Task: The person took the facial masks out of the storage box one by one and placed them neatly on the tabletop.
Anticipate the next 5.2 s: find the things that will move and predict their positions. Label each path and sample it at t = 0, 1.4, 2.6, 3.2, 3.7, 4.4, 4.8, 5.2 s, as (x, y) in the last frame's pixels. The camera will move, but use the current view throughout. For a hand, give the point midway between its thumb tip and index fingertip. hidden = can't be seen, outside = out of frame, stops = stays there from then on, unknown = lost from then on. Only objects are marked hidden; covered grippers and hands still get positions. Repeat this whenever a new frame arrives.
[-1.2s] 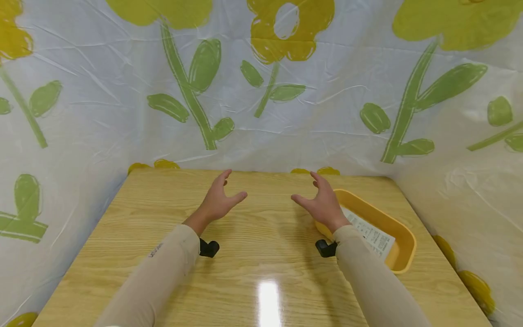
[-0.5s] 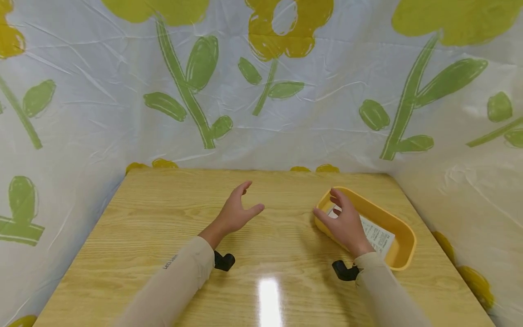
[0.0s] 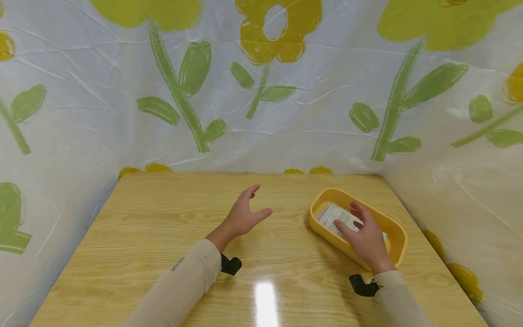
left hand: (274, 197) (284, 209) (295, 217) (305, 219) (316, 220) (329, 218) (339, 217) (344, 220)
right hand: (353, 211) (406, 237) (402, 248) (400, 252) stops

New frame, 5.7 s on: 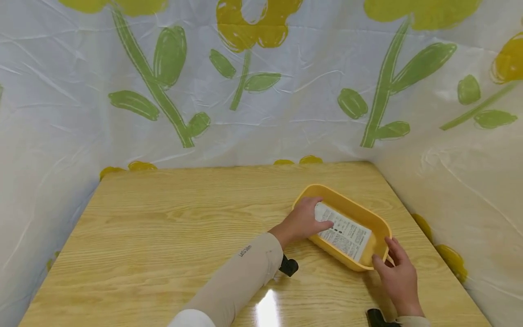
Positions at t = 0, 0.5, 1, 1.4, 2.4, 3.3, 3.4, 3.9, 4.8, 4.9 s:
white printed facial mask packet: (338, 231) (338, 231) (338, 231) (335, 239) (337, 238) (336, 238) (336, 237) (330, 232) (289, 193) (285, 189)
left hand: (337, 212) (338, 219) (336, 220) (332, 225) (328, 216) (334, 223) (335, 224) (328, 218) (292, 184) (287, 180)

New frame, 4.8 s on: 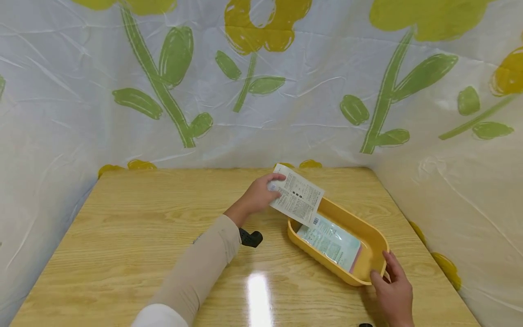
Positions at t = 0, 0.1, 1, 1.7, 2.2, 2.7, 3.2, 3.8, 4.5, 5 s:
white printed facial mask packet: (297, 195) (292, 191) (256, 172) (248, 174) (249, 179) stops
left hand: (293, 187) (288, 183) (253, 168) (246, 172) (245, 179) (245, 182) (246, 181) (245, 184) (289, 184) (319, 203)

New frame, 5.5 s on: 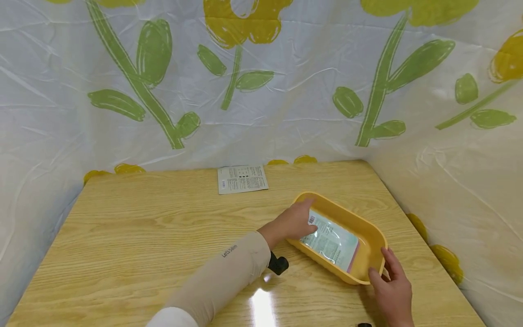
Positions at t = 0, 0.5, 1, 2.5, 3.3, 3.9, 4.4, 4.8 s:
mint green facial mask packet: (327, 240) (327, 240) (332, 241) (333, 241) (328, 235) (321, 230) (318, 224) (305, 210)
left hand: (325, 213) (320, 223) (323, 221) (326, 224) (330, 222) (325, 217) (319, 208) (302, 197)

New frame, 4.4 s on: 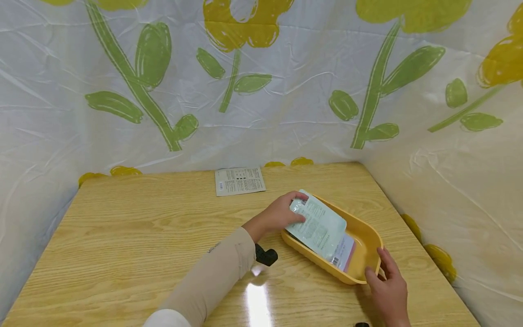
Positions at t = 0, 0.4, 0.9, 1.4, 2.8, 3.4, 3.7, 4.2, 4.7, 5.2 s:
mint green facial mask packet: (315, 224) (303, 211) (282, 201) (264, 194) (209, 191) (200, 188) (194, 185) stops
left hand: (317, 209) (300, 198) (280, 189) (262, 184) (202, 183) (189, 184) (183, 180) (178, 177) (180, 178) (184, 178)

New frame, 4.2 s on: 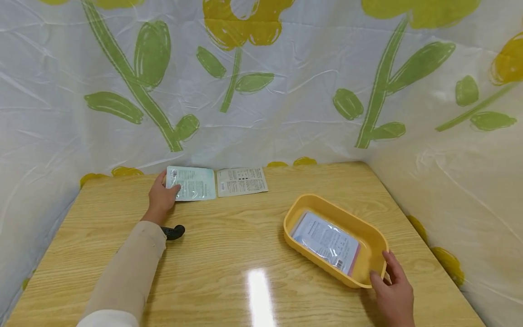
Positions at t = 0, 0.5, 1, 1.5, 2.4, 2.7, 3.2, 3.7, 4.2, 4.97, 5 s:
left hand: (179, 177) (182, 179) (186, 179) (207, 171) (287, 202) (303, 210) (317, 219) (323, 225) (319, 238) (320, 244) (320, 244)

